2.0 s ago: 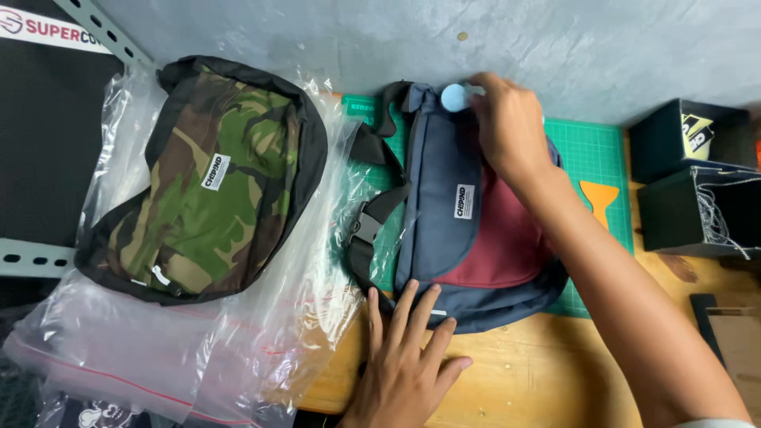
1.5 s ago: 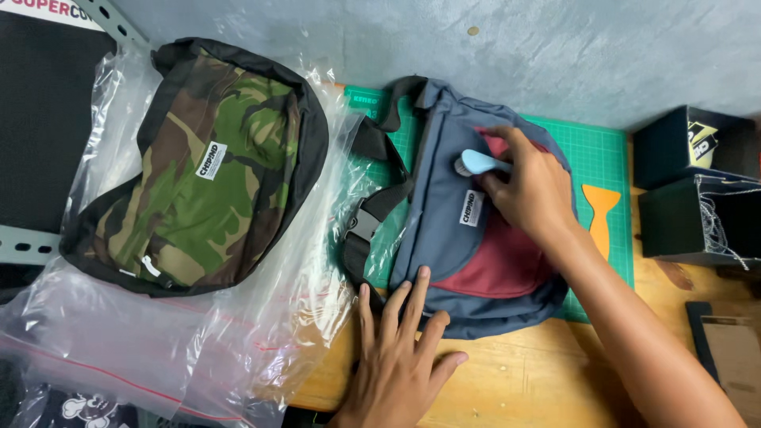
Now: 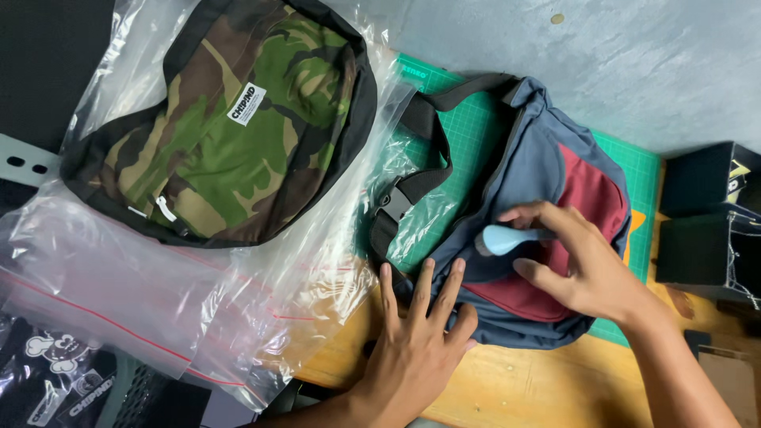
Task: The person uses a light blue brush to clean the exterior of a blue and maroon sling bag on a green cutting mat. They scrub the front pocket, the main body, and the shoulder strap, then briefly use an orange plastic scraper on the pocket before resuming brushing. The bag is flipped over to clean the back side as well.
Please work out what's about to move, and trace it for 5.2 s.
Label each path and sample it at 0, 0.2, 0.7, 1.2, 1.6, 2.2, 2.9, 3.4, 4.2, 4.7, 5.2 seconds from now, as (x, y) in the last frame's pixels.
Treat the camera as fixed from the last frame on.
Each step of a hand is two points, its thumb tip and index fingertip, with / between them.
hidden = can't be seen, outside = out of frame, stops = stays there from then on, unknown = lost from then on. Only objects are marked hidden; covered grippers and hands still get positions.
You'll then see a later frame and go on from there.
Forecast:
blue and maroon sling bag: (535, 226) (536, 222) (539, 232) (543, 239) (548, 242) (550, 241) (563, 244) (567, 238) (565, 237) (564, 234) (557, 236)
light blue brush: (511, 238) (455, 265) (470, 222) (489, 174) (529, 118) (564, 194) (637, 230) (578, 324) (481, 253) (433, 272) (428, 290)
left hand: (478, 340)/(461, 314) (478, 335)/(465, 309) (478, 338)/(464, 314) (477, 338)/(465, 312) (476, 341)/(465, 316) (478, 339)/(466, 312) (433, 327)/(464, 306) (419, 319)/(451, 279) (394, 285)/(431, 253) (388, 281)/(423, 258) (391, 343)/(411, 322)
right hand: (519, 262)/(502, 221) (458, 267)/(458, 266) (465, 224)/(467, 218) (496, 169)/(498, 165) (537, 116)/(543, 107) (558, 197)/(577, 195) (635, 247)/(648, 221) (597, 335)/(601, 337) (497, 272)/(483, 281) (455, 286)/(450, 294) (447, 297)/(440, 281)

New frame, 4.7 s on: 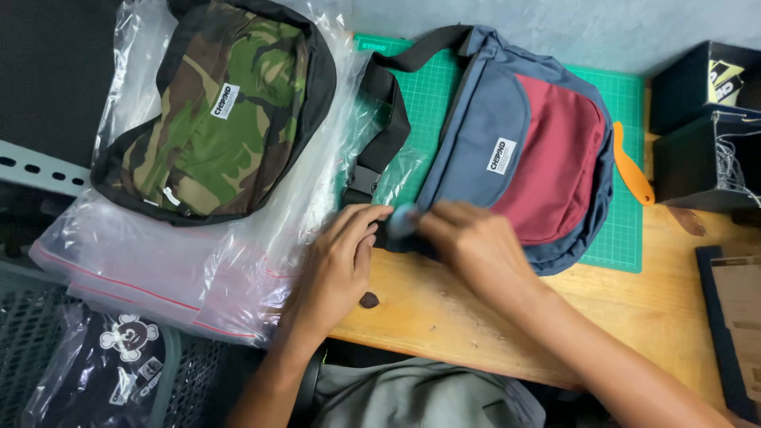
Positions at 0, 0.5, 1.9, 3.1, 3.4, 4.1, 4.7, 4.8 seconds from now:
blue and maroon sling bag: (518, 160) (509, 163) (525, 186) (415, 206) (417, 202) (428, 201) stops
light blue brush: (405, 220) (407, 240) (608, 94) (561, 195) (561, 199) (568, 205) (561, 219) (558, 202)
left hand: (366, 234)/(391, 207) (372, 286)/(389, 266) (370, 234)/(387, 239) (523, 249)/(542, 213) (524, 249)/(542, 213) (538, 239)/(538, 232) stops
right hand: (427, 229)/(424, 238) (425, 243)/(419, 230) (581, 120)/(612, 109) (579, 200)/(578, 194) (576, 205)/(578, 202) (584, 214)/(589, 212) (585, 221)/(583, 224) (573, 206)/(575, 205)

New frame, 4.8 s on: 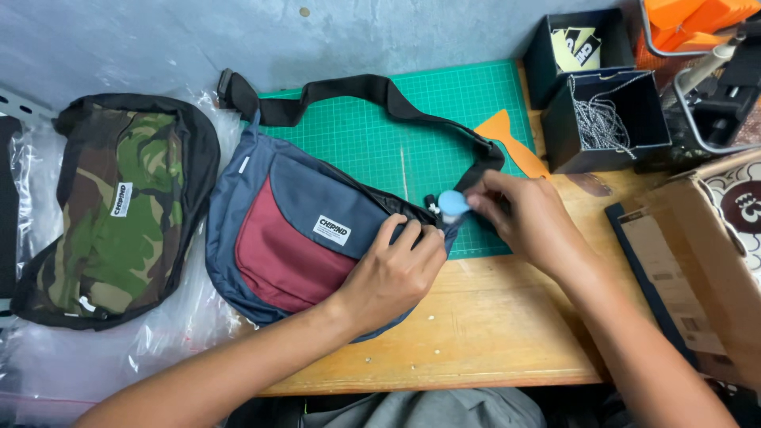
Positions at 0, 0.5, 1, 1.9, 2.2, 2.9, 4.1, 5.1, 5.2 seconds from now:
light blue brush: (457, 203) (507, 137) (446, 219) (469, 197) (471, 201) (520, 137) (447, 186) (438, 197) (438, 204)
left hand: (436, 248)/(438, 239) (474, 201)/(456, 191) (417, 175)/(412, 194) (445, 197)/(450, 167) (463, 230)/(446, 212) (475, 212)/(460, 203) (437, 230)/(445, 176) (430, 232)/(420, 129) (431, 234)/(407, 155)
right hand: (471, 203)/(473, 202) (528, 145)/(524, 133) (455, 209)/(447, 210) (487, 191)/(480, 182) (487, 198)/(480, 195) (536, 143)/(529, 132) (460, 184)/(454, 184) (448, 199)/(447, 193) (451, 202)/(451, 203)

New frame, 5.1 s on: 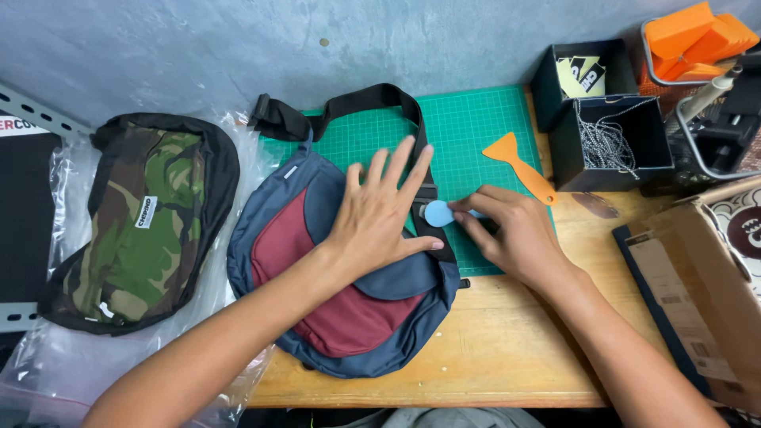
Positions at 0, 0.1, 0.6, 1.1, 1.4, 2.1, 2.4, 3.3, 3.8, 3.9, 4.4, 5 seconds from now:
light blue brush: (446, 214) (446, 220) (455, 255) (450, 253) (429, 224) (434, 150) (423, 178) (424, 239) (453, 239) (458, 246) (434, 111) (408, 145)
left hand: (438, 248)/(429, 149) (439, 249)/(416, 173) (437, 272)/(416, 163) (437, 277)/(417, 164) (440, 278)/(408, 147) (439, 278)/(401, 144) (440, 278)/(401, 144) (441, 277)/(406, 148) (441, 278)/(403, 147) (442, 277)/(403, 149) (442, 276)/(409, 156) (448, 266)/(434, 203)
right hand: (456, 215)/(454, 210) (458, 219)/(458, 220) (467, 250)/(469, 259) (457, 241)/(466, 251) (450, 219)/(442, 223) (448, 152)/(443, 154) (432, 177)/(431, 178) (437, 233)/(440, 240) (467, 236)/(461, 237) (469, 240)/(464, 243) (446, 111)/(442, 110) (414, 141)/(416, 137)

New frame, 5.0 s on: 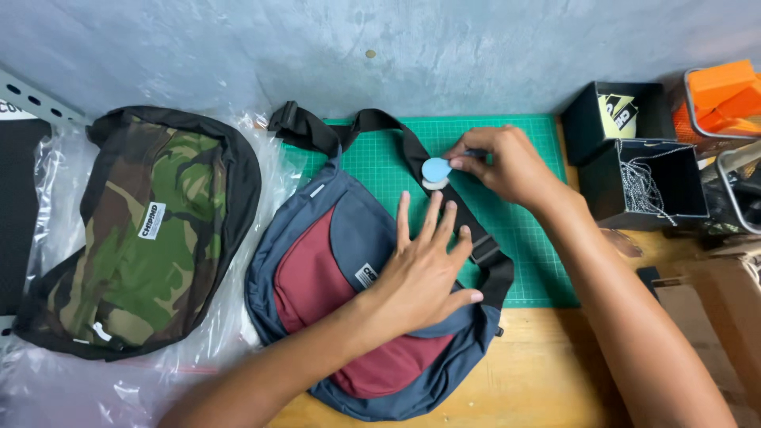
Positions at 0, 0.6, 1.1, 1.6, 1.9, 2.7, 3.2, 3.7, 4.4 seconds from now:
blue and maroon sling bag: (364, 297) (369, 304) (367, 294) (368, 289) (367, 287) (440, 272) (441, 262) (444, 252) (450, 254)
light blue brush: (442, 168) (390, 106) (489, 223) (476, 261) (509, 300) (561, 223) (570, 207) (556, 228) (408, 262)
left hand: (480, 298)/(468, 232) (466, 300)/(486, 258) (446, 231)/(447, 219) (447, 235)/(451, 206) (445, 237)/(448, 209) (366, 183)/(366, 181) (363, 177)/(347, 197) (385, 230)/(394, 192) (355, 213)/(387, 210)
right hand: (449, 164)/(451, 161) (401, 108)/(397, 103) (508, 227)/(506, 221) (490, 257)/(491, 259) (528, 298)/(530, 303) (573, 224)/(586, 177) (592, 219)/(593, 191) (579, 233)/(571, 222) (447, 256)/(421, 252)

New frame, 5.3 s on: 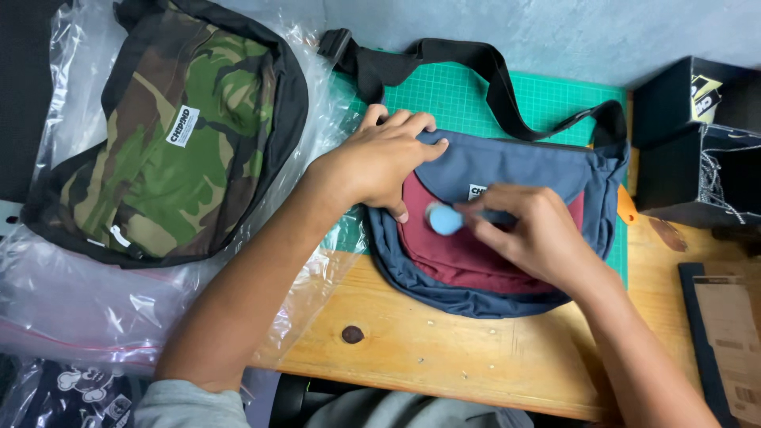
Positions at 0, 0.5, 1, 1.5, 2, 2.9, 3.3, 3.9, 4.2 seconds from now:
light blue brush: (453, 219) (629, 168) (519, 171) stops
orange plastic scraper: (625, 204) (625, 204) (637, 187) (669, 149) (461, 183) (444, 163) (446, 164) (450, 187) (448, 190)
right hand: (468, 219)/(460, 214) (631, 188)/(633, 164) (619, 199)/(628, 162) (667, 167)/(674, 169) (466, 190)/(472, 191) (449, 198)/(459, 206) (449, 198)/(459, 202) (441, 205)/(457, 216) (440, 208)/(450, 220)

